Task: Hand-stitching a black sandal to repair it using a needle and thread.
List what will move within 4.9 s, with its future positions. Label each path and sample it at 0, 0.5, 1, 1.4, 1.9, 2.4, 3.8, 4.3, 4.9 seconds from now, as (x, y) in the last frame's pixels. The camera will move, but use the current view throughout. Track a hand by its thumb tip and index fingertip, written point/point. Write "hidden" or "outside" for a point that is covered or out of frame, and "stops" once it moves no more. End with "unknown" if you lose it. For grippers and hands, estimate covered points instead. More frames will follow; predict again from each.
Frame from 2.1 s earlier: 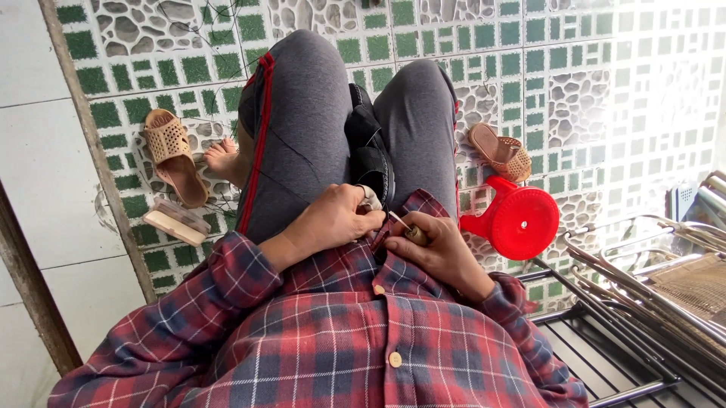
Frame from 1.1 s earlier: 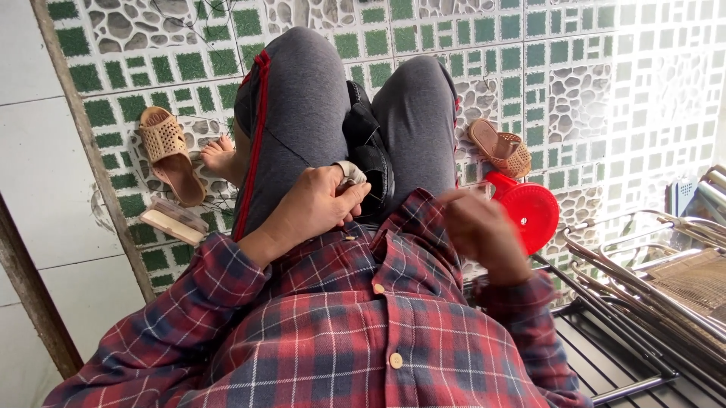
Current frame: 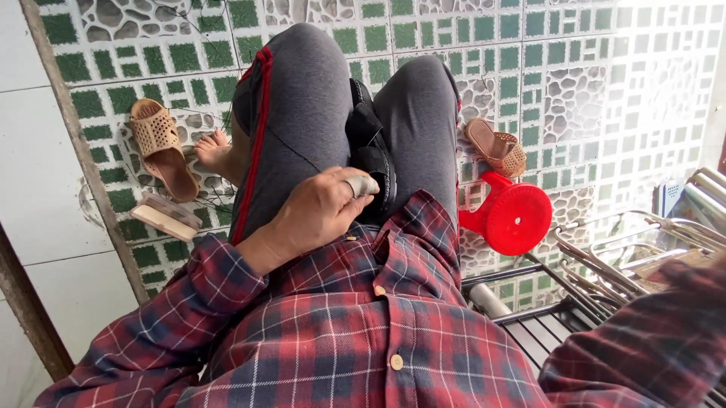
black sandal: (369, 144) (374, 148) (372, 180) (372, 180) (372, 180) (372, 180) (376, 148) (376, 158) (376, 158)
wooden-handled stitching awl: hidden (422, 207) (424, 221) (420, 220) (427, 217) (448, 213) (448, 213) (440, 224) (432, 185)
black thread: (301, 155) (309, 160) (312, 124) (324, 110) (311, 112) (319, 111) (319, 142) (330, 179) (351, 178)
left hand: (372, 196)/(364, 196) (378, 215)/(352, 215) (352, 131)/(361, 138) (431, 85)/(425, 100) (408, 68)/(412, 81) (388, 177)/(385, 174) (403, 211)/(385, 213) (315, 152)/(313, 160) (331, 130)/(324, 113)

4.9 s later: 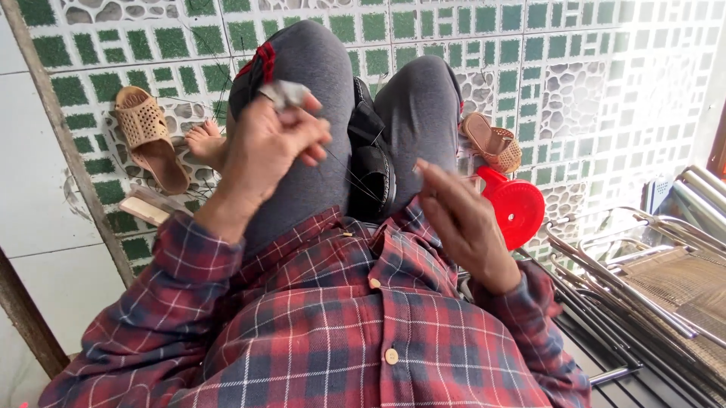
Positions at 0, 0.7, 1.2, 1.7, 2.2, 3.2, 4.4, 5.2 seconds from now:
black sandal: (370, 151) (365, 131) (366, 130) (362, 132) (362, 132) (352, 134) (372, 134) (376, 130)
wooden-handled stitching awl: (429, 181) (404, 208) (407, 208) (404, 210) (393, 215) (380, 206) (437, 222) (447, 204)
black thread: (346, 173) (311, 123) (311, 123) (311, 123) (311, 123) hidden (293, 161) (303, 168)
left hand: (325, 123)/(317, 105) (379, 222)/(389, 179) (381, 226)/(393, 182) (384, 225)/(395, 184) (368, 215)/(376, 191) (336, 200)/(343, 191) (363, 214)/(349, 212) (382, 216)/(385, 208)
right hand: (421, 206)/(418, 166) (415, 225)/(399, 196) (427, 224)/(401, 199) (418, 223)/(398, 204) (404, 225)/(388, 206) (395, 226)/(383, 199) (414, 239)/(415, 223) (420, 203)/(423, 197)

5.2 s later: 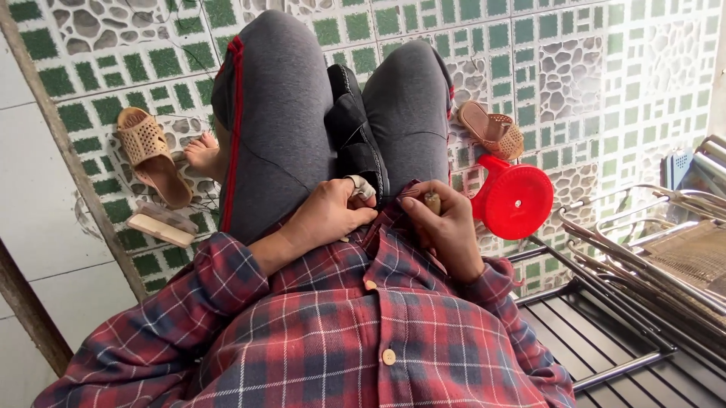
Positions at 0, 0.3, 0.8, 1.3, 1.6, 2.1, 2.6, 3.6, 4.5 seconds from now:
black sandal: (356, 134) (355, 136) (354, 133) (354, 133) (354, 133) (354, 133) (354, 133) (354, 138) (362, 187)
wooden-handled stitching awl: (432, 201) (426, 197) (416, 203) (415, 207) (395, 215) (403, 216) (402, 211) (404, 203) (394, 205)
black thread: (289, 176) (284, 171) (282, 168) (278, 164) (278, 164) (276, 162) (270, 168) (278, 172) hidden
left hand: (371, 217)/(374, 208) (363, 217)/(369, 207) (369, 206)/(373, 191) (366, 198)/(373, 195) (361, 197)/(367, 193) (354, 201)/(362, 196) (346, 198)/(355, 195) (359, 209)/(357, 207) (381, 103)/(377, 116)
right hand: (405, 201)/(409, 196) (397, 200)/(402, 191) (386, 207)/(389, 200) (387, 214)/(391, 207) (393, 230)/(388, 204) (402, 235)/(391, 212) (398, 225)/(388, 208) (382, 214)/(388, 199) (370, 216)/(371, 219)

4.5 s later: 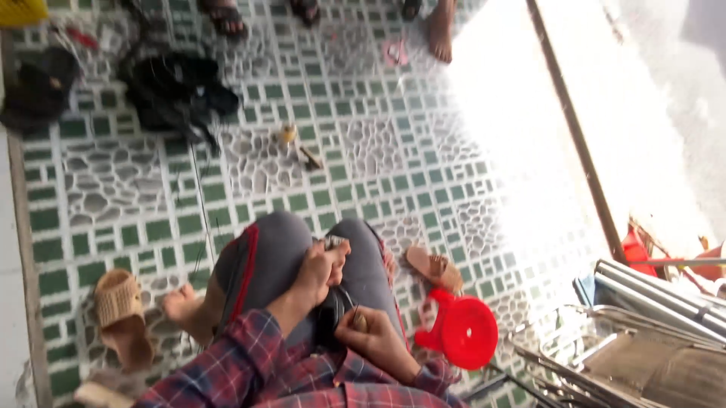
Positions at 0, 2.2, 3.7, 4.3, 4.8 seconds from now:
black sandal: (332, 308) (338, 300) (324, 294) (331, 299) (334, 303)
wooden-handled stitching awl: (360, 321) (364, 336) (430, 311) (407, 323) (406, 321)
left hand: (344, 244)/(342, 253) (262, 342)/(258, 327) (340, 368)/(350, 361) (348, 371)/(361, 362) (220, 293)/(222, 272)
right hand: (340, 333)/(341, 336) (350, 353)/(358, 348) (424, 322)/(415, 287) (407, 345)/(402, 328) (405, 335)/(405, 321)

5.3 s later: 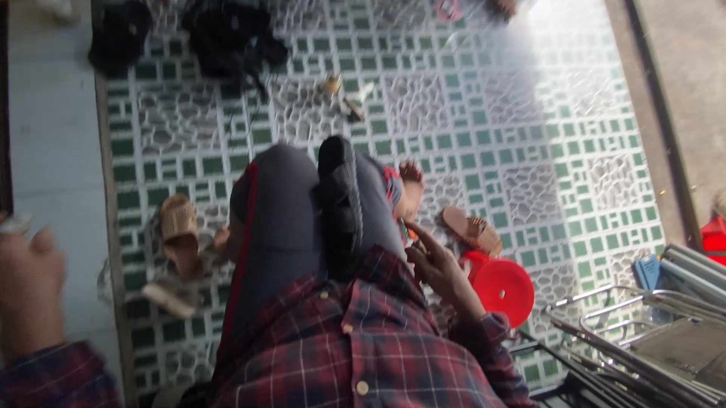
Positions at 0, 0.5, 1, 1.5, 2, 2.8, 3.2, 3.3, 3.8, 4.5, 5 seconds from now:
black sandal: (339, 204) (328, 185) (327, 176) (324, 176) (322, 178) (315, 200) (322, 207) (325, 207) (311, 208) (324, 181) (323, 178)
wooden-handled stitching awl: (413, 236) (370, 257) (362, 247) (362, 248) (360, 252) (341, 266) (344, 272) (346, 271) (349, 272) (398, 258) (379, 256)
left hand: (82, 223)/(54, 209) (350, 264)/(336, 239) (348, 255)/(345, 227) (349, 258)/(344, 234) (349, 261)/(342, 241) (323, 290)/(327, 283) (323, 271)/(330, 263) (323, 272)/(329, 260) (323, 271)/(325, 261) (324, 256)/(325, 252) (339, 252)/(333, 260)
right hand: (408, 255)/(405, 230) (374, 270)/(361, 247) (370, 260)/(354, 237) (378, 260)/(358, 239) (373, 260)/(352, 245) (353, 277)/(337, 262) (351, 281)/(338, 266) (352, 280)/(340, 266) (365, 287)/(346, 263) (372, 269)/(377, 260) (353, 269)/(357, 262)

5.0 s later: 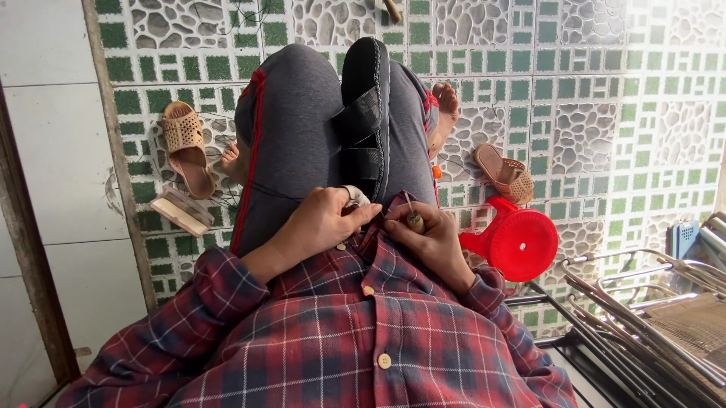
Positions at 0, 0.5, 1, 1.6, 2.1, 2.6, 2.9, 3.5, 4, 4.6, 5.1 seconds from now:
wooden-handled stitching awl: (414, 220) (389, 225) (662, 181) (413, 209) (415, 212) (418, 210) (428, 215) (465, 191) (393, 209) (394, 207) (391, 203)
black thread: (281, 193) (275, 196) (271, 194) (278, 202) (381, 189) (388, 180) (395, 205) (310, 182) (300, 175) stops
left hand: (373, 214)/(364, 220) (359, 199)/(357, 211) (352, 200)/(350, 196) (368, 221)/(361, 220) (413, 153)/(407, 159) (406, 102)/(401, 116) (396, 192)/(392, 194) (17, 85)/(26, 85) (380, 221)/(354, 204) (364, 212)/(360, 211) (359, 209)/(358, 215)
right hand: (383, 230)/(388, 222) (389, 234)/(381, 216) (686, 168)/(681, 147) (389, 214)/(397, 209) (386, 222)/(388, 216) (390, 220)/(392, 217) (402, 222)/(403, 220) (459, 208)/(454, 180) (397, 225)/(385, 198) (413, 218)/(390, 196) (406, 215)/(387, 198)

